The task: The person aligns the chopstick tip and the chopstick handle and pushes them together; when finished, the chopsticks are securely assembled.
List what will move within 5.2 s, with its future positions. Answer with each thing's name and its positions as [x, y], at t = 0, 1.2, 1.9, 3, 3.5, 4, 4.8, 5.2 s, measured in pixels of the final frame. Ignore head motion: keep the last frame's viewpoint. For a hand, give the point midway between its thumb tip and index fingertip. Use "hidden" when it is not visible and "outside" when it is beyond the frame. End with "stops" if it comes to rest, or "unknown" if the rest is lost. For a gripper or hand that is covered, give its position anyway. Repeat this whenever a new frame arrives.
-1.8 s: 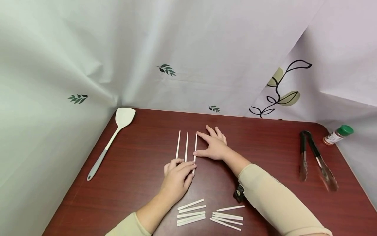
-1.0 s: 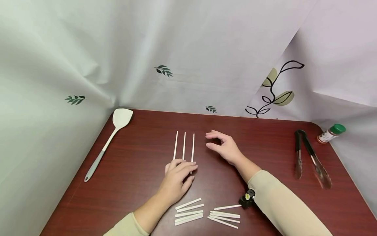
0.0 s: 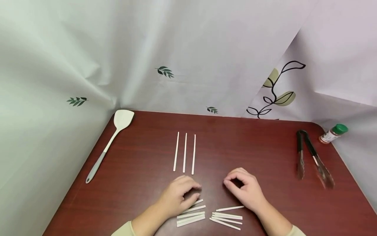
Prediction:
white chopstick handle: [194, 203] [195, 203] [194, 202] [200, 195] [200, 194] [201, 195] [201, 198] [200, 190]
white chopstick tip: [230, 208] [228, 210] [228, 213] [223, 197] [224, 197] [225, 196] [226, 198] [226, 186]
left hand: [198, 193] [199, 208] [199, 207] [205, 197] [204, 198] [204, 200] [206, 202] [202, 193]
right hand: [223, 184] [216, 216] [220, 220] [213, 199] [213, 200] [213, 201] [213, 203] [224, 189]

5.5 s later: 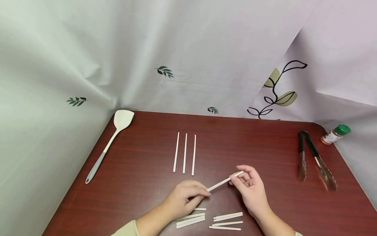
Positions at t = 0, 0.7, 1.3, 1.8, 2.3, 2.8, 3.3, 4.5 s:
white chopstick handle: [209, 189] [213, 201] [212, 185] [209, 176] [205, 166] stops
white chopstick tip: [232, 177] [225, 174] [217, 163] [210, 155] [206, 146] stops
left hand: [206, 199] [211, 208] [210, 197] [207, 186] [205, 177] [203, 174] [204, 174] [197, 202]
right hand: [233, 176] [225, 170] [215, 162] [209, 153] [204, 153] [203, 153] [204, 152] [221, 190]

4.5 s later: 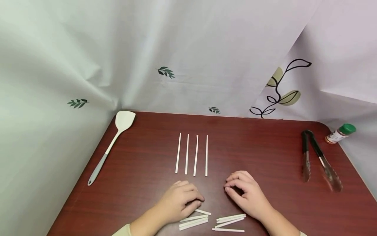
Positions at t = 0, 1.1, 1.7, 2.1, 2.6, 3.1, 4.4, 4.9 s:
white chopstick handle: [200, 211] [200, 207] [201, 201] [202, 197] [206, 202] stops
white chopstick tip: [230, 222] [228, 219] [231, 206] [233, 200] [232, 205] [232, 203] [231, 204] [231, 200]
left hand: [200, 204] [200, 211] [201, 205] [203, 201] [208, 206] [208, 205] [210, 208] [209, 205]
right hand: [224, 191] [220, 225] [220, 214] [220, 204] [218, 207] [219, 206] [217, 207] [221, 203]

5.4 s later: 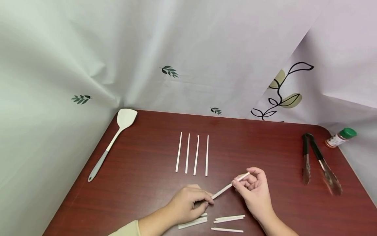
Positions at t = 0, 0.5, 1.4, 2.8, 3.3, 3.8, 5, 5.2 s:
white chopstick handle: [214, 196] [217, 197] [219, 176] [218, 166] stops
white chopstick tip: [239, 180] [230, 172] [220, 153] [218, 146] stops
left hand: [209, 206] [214, 206] [218, 184] [217, 173] [215, 175] [206, 193] [197, 218] [198, 216]
right hand: [239, 179] [231, 168] [219, 153] [216, 153] [221, 160] [223, 178] [217, 224] [218, 223]

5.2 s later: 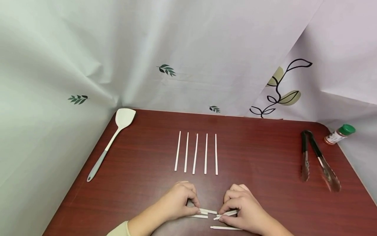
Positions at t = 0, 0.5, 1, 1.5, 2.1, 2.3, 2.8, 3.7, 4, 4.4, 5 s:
white chopstick handle: [203, 210] [202, 211] [204, 199] [206, 198] [207, 198] [207, 198] [207, 195] [208, 198] [207, 199] [207, 198] [216, 188]
white chopstick tip: [229, 213] [229, 211] [231, 200] [233, 198] [234, 199] [234, 199] [233, 196] [233, 200] [233, 200] [233, 200] [240, 174]
left hand: [197, 215] [195, 215] [198, 203] [202, 201] [203, 201] [202, 201] [202, 199] [204, 203] [204, 203] [204, 202] [208, 195]
right hand: [217, 221] [218, 219] [218, 205] [219, 201] [220, 203] [220, 203] [219, 199] [218, 204] [218, 205] [217, 203] [240, 170]

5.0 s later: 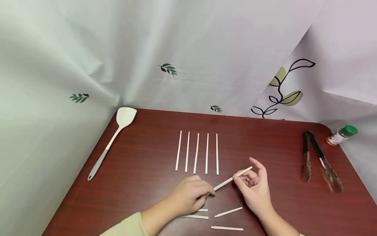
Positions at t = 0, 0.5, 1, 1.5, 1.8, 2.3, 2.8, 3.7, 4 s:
white chopstick handle: [217, 187] [225, 187] [232, 181] [229, 172] [229, 165] stops
white chopstick tip: [241, 174] [237, 164] [235, 157] [229, 150] [227, 145] stops
white chopstick tip: [229, 212] [229, 212] [229, 212] [229, 212] [229, 212] [229, 212] [229, 212] [228, 213] [229, 203]
left hand: [209, 195] [223, 194] [230, 189] [230, 179] [229, 174] [230, 173] [230, 179] [197, 211] [196, 211]
right hand: [241, 170] [236, 160] [233, 151] [227, 150] [225, 150] [226, 150] [233, 156] [218, 217] [218, 209]

